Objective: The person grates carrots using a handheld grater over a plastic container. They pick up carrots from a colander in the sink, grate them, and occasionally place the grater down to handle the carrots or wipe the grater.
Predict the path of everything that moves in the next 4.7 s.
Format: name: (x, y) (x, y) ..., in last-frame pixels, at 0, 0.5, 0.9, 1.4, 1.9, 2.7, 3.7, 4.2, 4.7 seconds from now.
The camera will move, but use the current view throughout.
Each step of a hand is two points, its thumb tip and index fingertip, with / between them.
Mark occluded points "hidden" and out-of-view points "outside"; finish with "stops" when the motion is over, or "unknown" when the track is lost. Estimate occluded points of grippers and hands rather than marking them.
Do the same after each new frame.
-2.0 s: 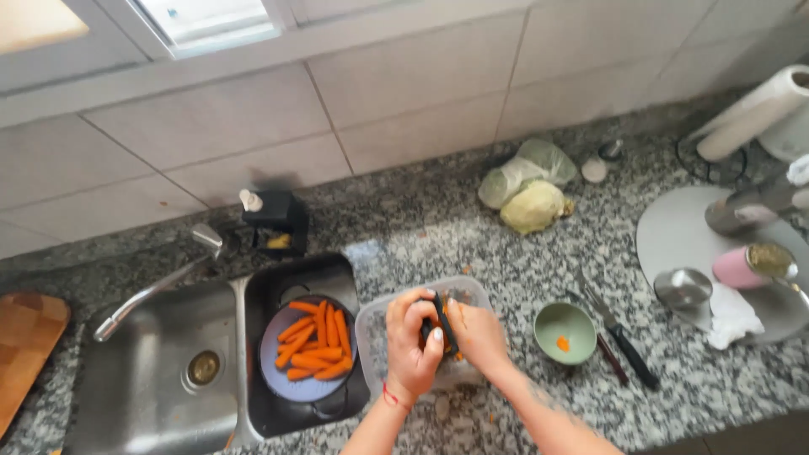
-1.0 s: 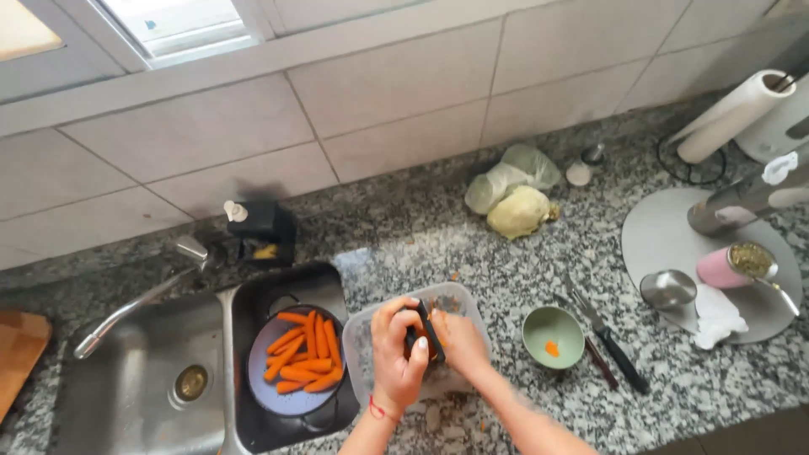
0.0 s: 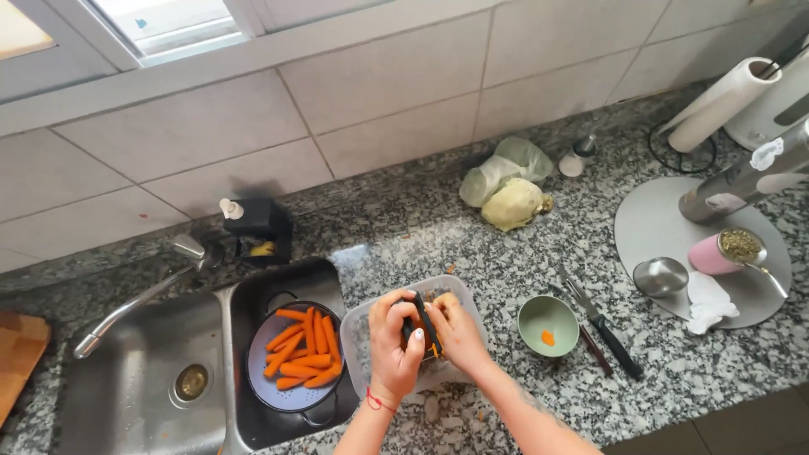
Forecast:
carrot stub: hidden (444, 338) (444, 324) (440, 320) (442, 334) hidden hidden hidden hidden
right hand: (427, 303)/(429, 315) (441, 349)/(434, 330) (449, 327)/(442, 315) (439, 314)/(440, 318) (435, 327)/(434, 324) (435, 315)/(440, 324) stops

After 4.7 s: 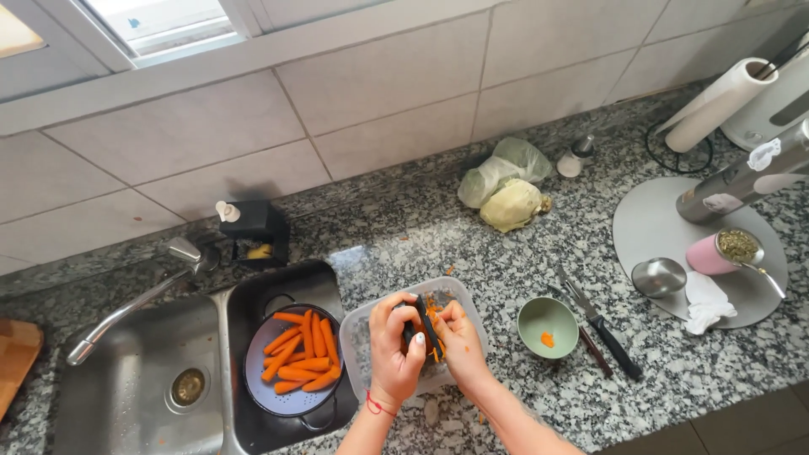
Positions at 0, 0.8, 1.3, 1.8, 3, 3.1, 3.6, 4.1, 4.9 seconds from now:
peeled carrot: (317, 336) (317, 336) (317, 336) hidden (442, 318) stops
left hand: (419, 330)/(420, 325) (428, 338)/(425, 314) (269, 371)/(270, 362) (311, 338)/(302, 334) (423, 320)/(424, 321) stops
right hand: (432, 315)/(441, 329) (452, 322)/(454, 327) (528, 328)/(517, 311) (485, 338)/(480, 327) (462, 298)/(463, 314) (460, 300)/(459, 316) (472, 296)/(467, 312) (472, 292)/(469, 310) (461, 296)/(465, 311)

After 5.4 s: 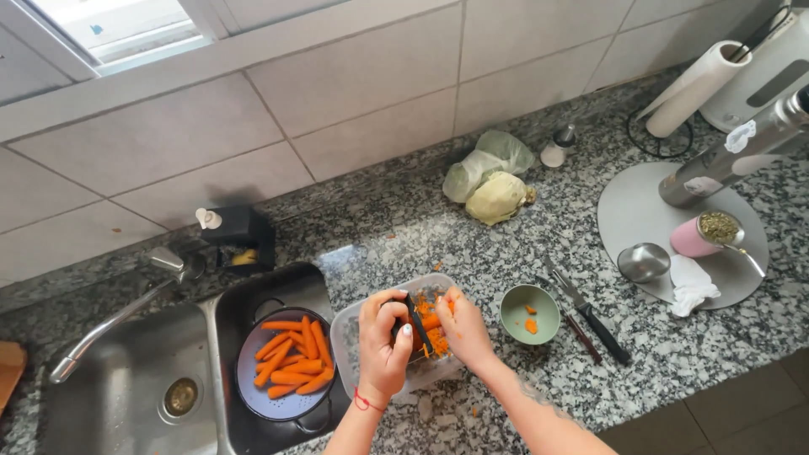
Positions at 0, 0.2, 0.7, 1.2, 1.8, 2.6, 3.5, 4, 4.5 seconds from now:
right hand: (441, 298)/(448, 316) (442, 292)/(449, 311) (438, 295)/(445, 313) (434, 295)/(441, 311) (432, 301)/(438, 315) (433, 311)/(439, 327) (427, 306)/(432, 316) stops

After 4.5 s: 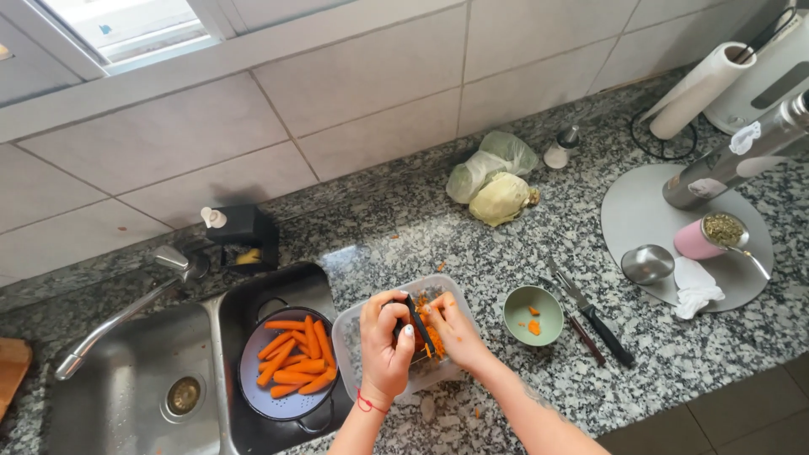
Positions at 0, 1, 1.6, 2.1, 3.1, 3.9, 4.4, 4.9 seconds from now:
right hand: (427, 306)/(431, 314) (429, 306)/(423, 310) (424, 306)/(421, 313) (424, 307)/(425, 319) (427, 314)/(434, 332) stops

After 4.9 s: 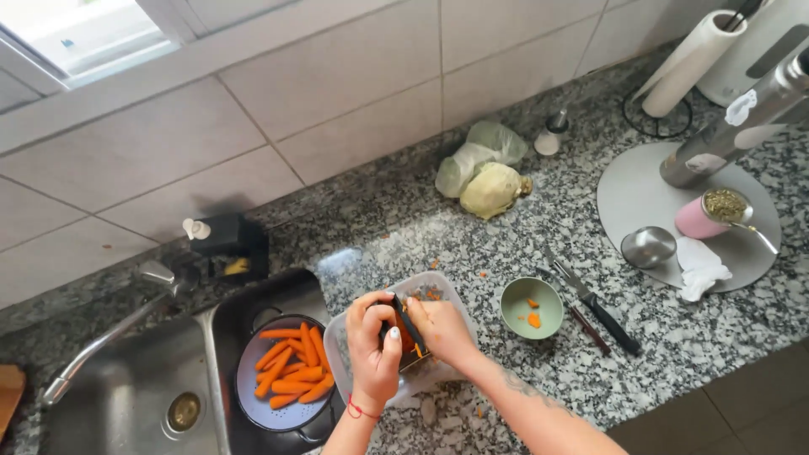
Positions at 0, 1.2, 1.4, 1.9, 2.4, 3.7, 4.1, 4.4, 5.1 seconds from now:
peeled carrot: (317, 389) (317, 389) (317, 389) (317, 389) (317, 389) (317, 389) (317, 389) (308, 383) (455, 316)
left hand: (392, 327)/(397, 328) (393, 331)/(396, 331) (393, 334)/(396, 334) (394, 336)/(397, 335) (393, 335)/(396, 335) (321, 352)/(304, 328) (299, 406)/(300, 396) (313, 389)/(303, 389) (421, 346)/(394, 293)
right hand: (411, 304)/(422, 335) (421, 332)/(413, 324) (423, 331)/(414, 325) (420, 328)/(424, 334) (416, 316)/(422, 325) (441, 342)/(437, 336) (510, 312)/(510, 303) (499, 311)/(500, 287) (457, 305)/(466, 311)

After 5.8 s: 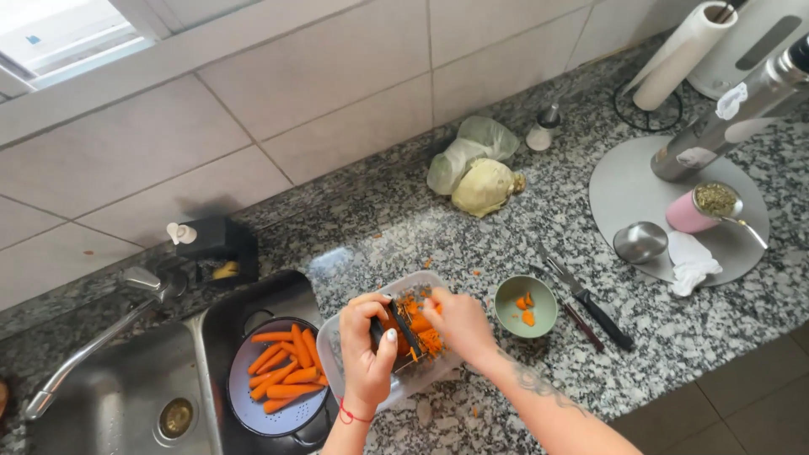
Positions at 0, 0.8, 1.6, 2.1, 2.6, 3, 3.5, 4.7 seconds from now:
peeled carrot: (426, 320) (425, 316) (416, 313) (419, 321) (424, 331) (419, 326) (419, 321) (410, 314)
right hand: (429, 298)/(442, 314) (428, 291)/(442, 312) (422, 292)/(434, 310) (420, 297)/(433, 313) (428, 304)/(443, 321) (424, 302)/(433, 320) (422, 295)/(435, 314) (419, 295)/(418, 299)

